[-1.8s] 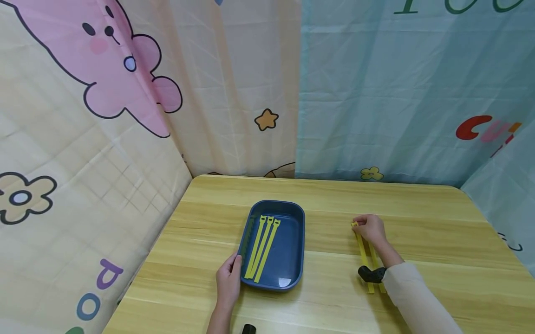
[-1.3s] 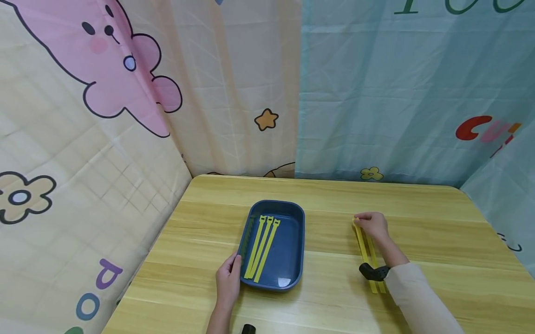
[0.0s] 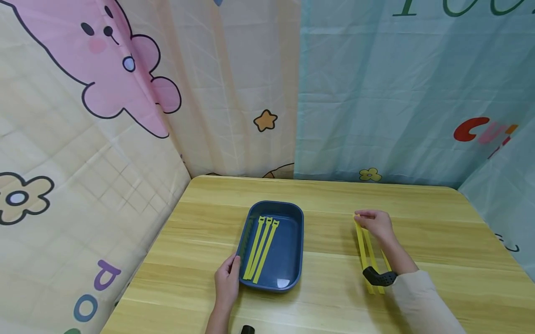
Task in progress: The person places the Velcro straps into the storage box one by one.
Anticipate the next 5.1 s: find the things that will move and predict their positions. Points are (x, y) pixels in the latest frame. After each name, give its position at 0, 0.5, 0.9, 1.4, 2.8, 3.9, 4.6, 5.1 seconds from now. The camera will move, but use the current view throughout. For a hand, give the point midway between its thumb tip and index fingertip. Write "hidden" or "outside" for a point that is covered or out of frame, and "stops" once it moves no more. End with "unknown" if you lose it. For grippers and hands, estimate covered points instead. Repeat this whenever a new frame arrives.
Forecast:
yellow Velcro strap: (363, 254) (361, 252) (360, 250) (358, 245) (343, 232) (324, 224) (310, 221) (302, 224)
right hand: (355, 216) (353, 212) (353, 211) (351, 208) (342, 198) (326, 190) (313, 186) (304, 190)

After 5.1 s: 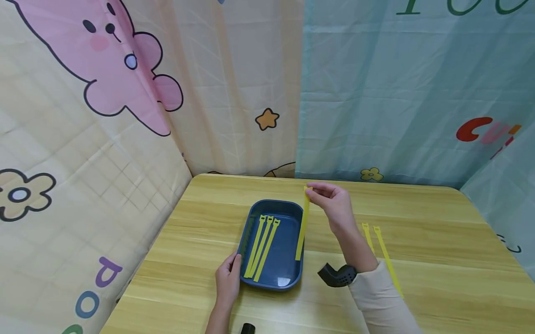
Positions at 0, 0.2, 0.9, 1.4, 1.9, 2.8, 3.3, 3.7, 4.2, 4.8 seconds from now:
yellow Velcro strap: (303, 224) (298, 226) (280, 235) (272, 241) (270, 247) stops
right hand: (305, 189) (301, 191) (282, 202) (274, 209) (273, 213) (281, 211) (281, 213) (279, 213) stops

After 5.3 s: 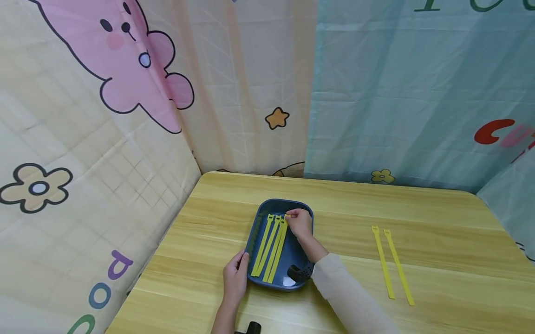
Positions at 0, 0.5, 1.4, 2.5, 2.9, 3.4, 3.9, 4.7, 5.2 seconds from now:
right hand: (284, 216) (285, 218) (286, 219) (283, 213) (282, 210) (290, 206) (302, 206) (319, 211) (333, 214)

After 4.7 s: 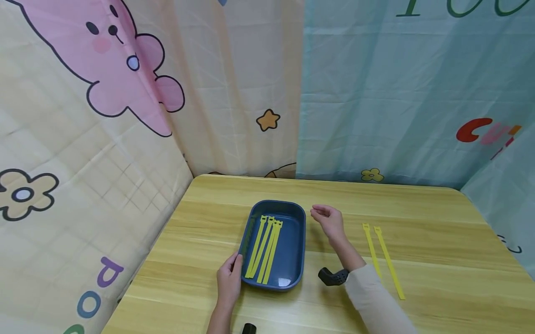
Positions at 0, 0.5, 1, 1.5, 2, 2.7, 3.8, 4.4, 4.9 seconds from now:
right hand: (311, 210) (325, 213) (342, 213) (357, 216) (370, 219) (368, 223) (365, 228) (367, 227) (368, 223)

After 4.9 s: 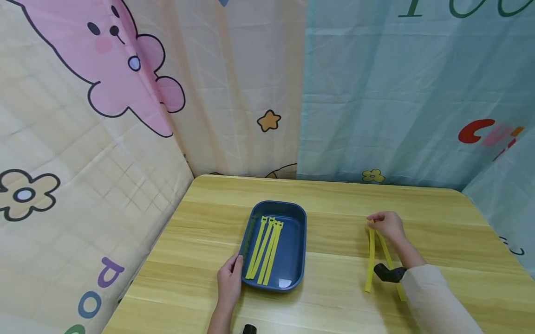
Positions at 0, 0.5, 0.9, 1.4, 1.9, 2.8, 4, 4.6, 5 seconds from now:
yellow Velcro strap: (371, 256) (373, 254) (373, 253) (372, 253) (370, 246) (357, 235) (329, 223) (313, 220) (301, 226)
right hand: (369, 224) (368, 219) (368, 217) (365, 215) (362, 211) (349, 207) (325, 194) (308, 192) (302, 194)

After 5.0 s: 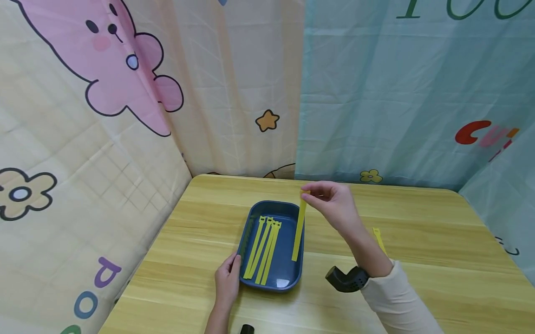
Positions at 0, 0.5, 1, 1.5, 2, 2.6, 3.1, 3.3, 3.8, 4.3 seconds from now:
yellow Velcro strap: (299, 225) (291, 232) (281, 245) (281, 247) stops
right hand: (300, 193) (293, 202) (283, 218) stops

